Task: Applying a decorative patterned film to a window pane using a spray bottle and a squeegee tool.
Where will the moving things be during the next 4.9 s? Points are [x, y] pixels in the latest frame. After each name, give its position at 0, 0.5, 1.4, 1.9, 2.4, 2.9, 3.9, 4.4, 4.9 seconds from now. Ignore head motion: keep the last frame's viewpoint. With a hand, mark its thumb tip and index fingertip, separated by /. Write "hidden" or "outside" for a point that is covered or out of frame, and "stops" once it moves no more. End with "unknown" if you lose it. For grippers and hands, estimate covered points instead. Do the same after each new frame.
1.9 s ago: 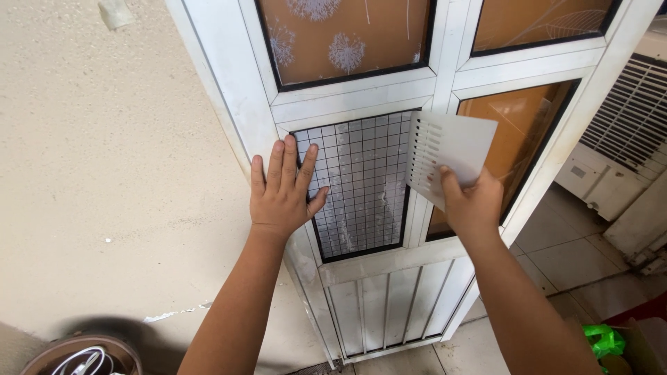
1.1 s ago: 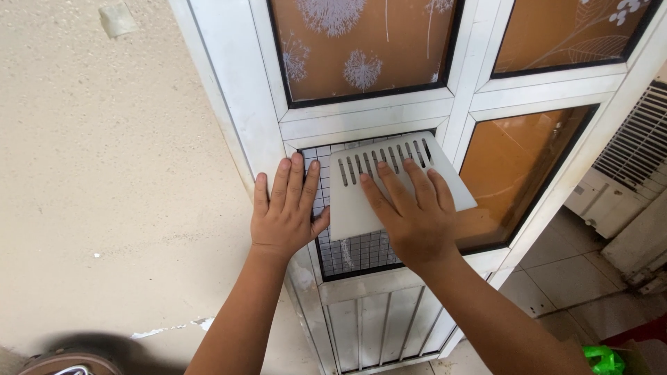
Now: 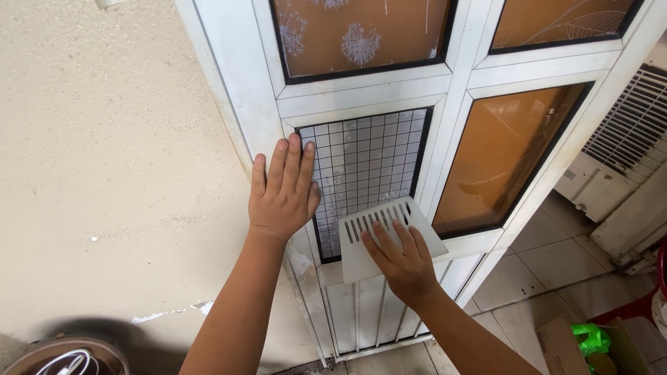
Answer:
white slotted plastic squeegee: [388, 237] [391, 229] [381, 311] outside outside outside outside [368, 350] [381, 315]
clear plastic bottle: hidden hidden hidden outside outside outside outside [397, 356] [409, 328]
left hand: [312, 182]/[314, 145] [318, 184]/[299, 145] [316, 325]/[305, 299] outside outside outside outside outside/[363, 361] [406, 365]/[378, 339]
right hand: [377, 243]/[363, 233] [381, 233]/[367, 219] [394, 319]/[390, 309] outside outside/[354, 370] outside [361, 361]/[378, 356] [397, 304]/[425, 297] [418, 276]/[430, 276]

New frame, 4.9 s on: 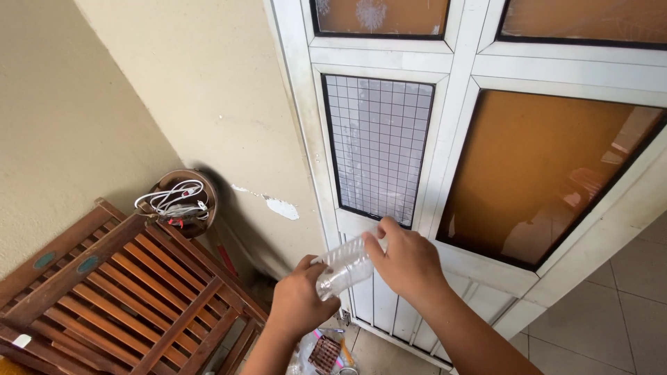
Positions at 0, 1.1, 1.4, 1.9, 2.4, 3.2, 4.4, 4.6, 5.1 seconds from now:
white slotted plastic squeegee: [342, 258] [317, 249] [311, 240] [308, 234] [306, 229] [309, 228] [298, 224] [285, 225] [273, 228]
clear plastic bottle: [344, 271] [316, 271] [315, 269] [317, 267] [317, 263] [319, 263] [280, 240] [266, 236] [254, 240]
small translucent bottle cap: hidden [386, 247] [365, 266] [364, 269] [365, 266] [366, 266] [357, 166] [351, 127] hidden
left hand: [334, 301]/[330, 273] [309, 295]/[300, 260] [294, 295]/[294, 259] [286, 283]/[290, 254] [285, 265]/[289, 250] [289, 252]/[292, 250] [298, 263]/[280, 241] [280, 256]/[269, 239] [265, 259]/[257, 244]
right hand: [367, 234]/[383, 245] [383, 258]/[389, 249] [364, 284]/[370, 256] [364, 287]/[368, 259] [365, 283]/[368, 257] [366, 281]/[369, 256] [353, 176]/[366, 172] [346, 136]/[359, 133] [334, 97]/[341, 85]

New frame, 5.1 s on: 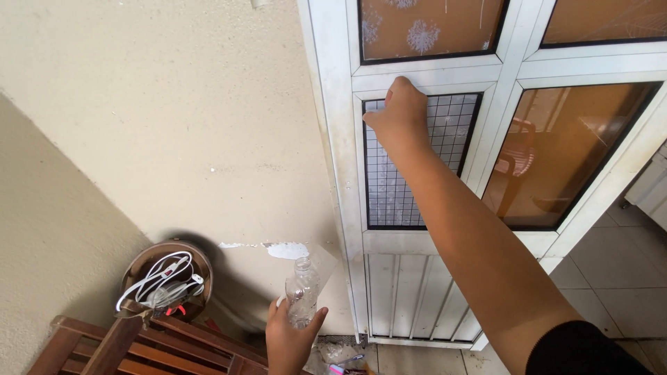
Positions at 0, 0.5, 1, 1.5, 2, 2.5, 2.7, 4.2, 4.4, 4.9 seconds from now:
white slotted plastic squeegee: [316, 273] [320, 268] [338, 257] [328, 263] [312, 271] [324, 261] [320, 256] [292, 226] [294, 224] [297, 221]
clear plastic bottle: [302, 294] [305, 287] [322, 276] [312, 282] [298, 289] [316, 276] [322, 275] [319, 258] stops
small translucent bottle cap: hidden hidden hidden hidden hidden [438, 149] [405, 205] [365, 260] stops
left hand: [324, 310]/[301, 298] [326, 304]/[305, 292] [342, 294]/[322, 280] [333, 301]/[313, 287] [319, 306]/[299, 295] [329, 294]/[314, 280] [324, 293]/[306, 269] [286, 250]/[290, 248] [289, 248]/[292, 248] [296, 246]/[296, 244]
right hand: [376, 121]/[389, 108] [400, 114]/[410, 97] [445, 112]/[466, 96] [402, 129]/[413, 112] [385, 134]/[386, 125] [426, 158]/[443, 146] [398, 214]/[410, 198] [363, 273]/[368, 241] stops

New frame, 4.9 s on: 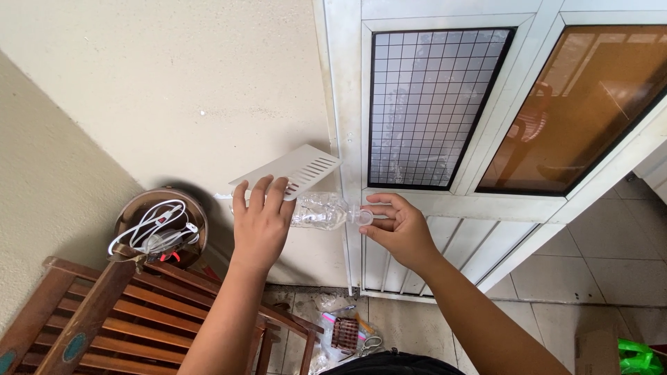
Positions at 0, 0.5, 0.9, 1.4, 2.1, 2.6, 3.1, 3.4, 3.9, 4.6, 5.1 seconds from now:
white slotted plastic squeegee: [291, 172] [294, 176] [323, 211] [285, 225] [283, 237] [311, 228] [312, 231] [308, 229] [301, 189] [289, 177] [295, 170]
clear plastic bottle: [317, 211] [318, 211] [328, 221] [267, 233] [266, 245] [291, 235] [294, 238] [297, 237] [324, 215] stops
small translucent bottle cap: [363, 218] [366, 214] [366, 203] [389, 118] [385, 100] [397, 126] [407, 151] [413, 165] [370, 211] stops
left hand: [289, 198]/[289, 196] [286, 204]/[289, 196] [329, 246]/[311, 219] [292, 252]/[275, 240] [290, 262]/[274, 250] [313, 255]/[296, 240] [315, 257]/[298, 242] [312, 258]/[294, 243] [298, 226]/[293, 205] [285, 204]/[291, 198] [293, 196]/[296, 194]
right hand: [362, 232]/[368, 201] [364, 229]/[372, 199] [362, 219]/[373, 188] [382, 124]/[401, 113] [378, 105]/[406, 92] [437, 101]/[465, 88] [443, 133]/[454, 124] [405, 174]/[418, 160] [371, 228]/[377, 199] stops

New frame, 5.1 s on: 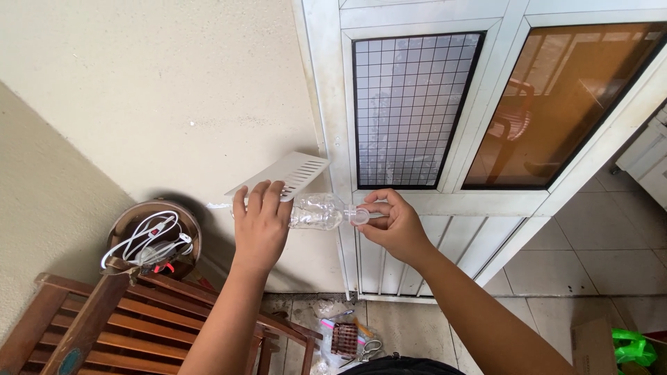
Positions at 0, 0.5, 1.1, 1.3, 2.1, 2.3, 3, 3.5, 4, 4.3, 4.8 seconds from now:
white slotted plastic squeegee: [283, 175] [287, 170] [300, 185] [317, 214] [284, 261] [282, 264] [316, 249] [307, 259] [330, 268] [351, 261] [401, 260]
clear plastic bottle: [315, 213] [319, 210] [322, 212] [321, 221] [267, 266] [265, 269] [298, 252] [296, 263] [333, 274] [356, 265] [405, 262]
small translucent bottle cap: [360, 216] [361, 215] [366, 212] [366, 203] [363, 158] [363, 155] [425, 151] [360, 190] [357, 240] [381, 236] [436, 228]
left hand: [283, 200]/[285, 199] [291, 196]/[290, 196] [294, 218]/[294, 200] [325, 245]/[305, 220] [293, 278]/[273, 271] [291, 281]/[271, 273] [321, 268]/[301, 261] [314, 281]/[294, 269] [336, 292]/[319, 270] [357, 288]/[341, 261] [407, 283]/[392, 261]
right hand: [359, 230]/[366, 203] [362, 230]/[369, 203] [365, 228]/[373, 202] [365, 218]/[376, 194] [361, 163]/[373, 157] [359, 159]/[375, 152] [423, 154]/[437, 152] [353, 195]/[365, 186] [360, 253]/[358, 236] [390, 246]/[383, 233] [445, 233]/[430, 226]

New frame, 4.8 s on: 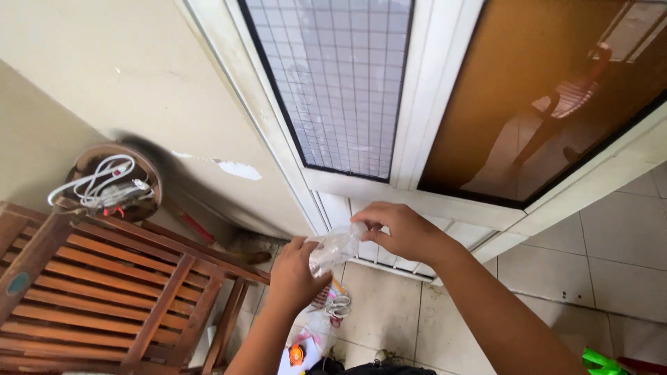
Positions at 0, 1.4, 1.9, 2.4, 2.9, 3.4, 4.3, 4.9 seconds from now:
white slotted plastic squeegee: [329, 248] [321, 280] [296, 316] [282, 334] [287, 328] [297, 335] [285, 281] [255, 226]
clear plastic bottle: [332, 251] [329, 286] [328, 298] [330, 276] [334, 291] [351, 281] hidden hidden
small translucent bottle cap: [357, 228] hidden [340, 265] [339, 272] [341, 287] [355, 281] hidden hidden
left hand: [328, 273]/[319, 248] [330, 301]/[313, 284] [310, 325]/[283, 314] [285, 346]/[272, 340] [285, 338]/[278, 335] [294, 343]/[289, 341] [276, 294]/[274, 287] [235, 251]/[228, 230]
right hand: [365, 236]/[353, 224] [340, 252]/[351, 258] [331, 272]/[341, 266] [334, 283]/[340, 271] [339, 291]/[343, 284] [354, 284]/[357, 278] [303, 258]/[302, 251] [309, 224]/[305, 201]

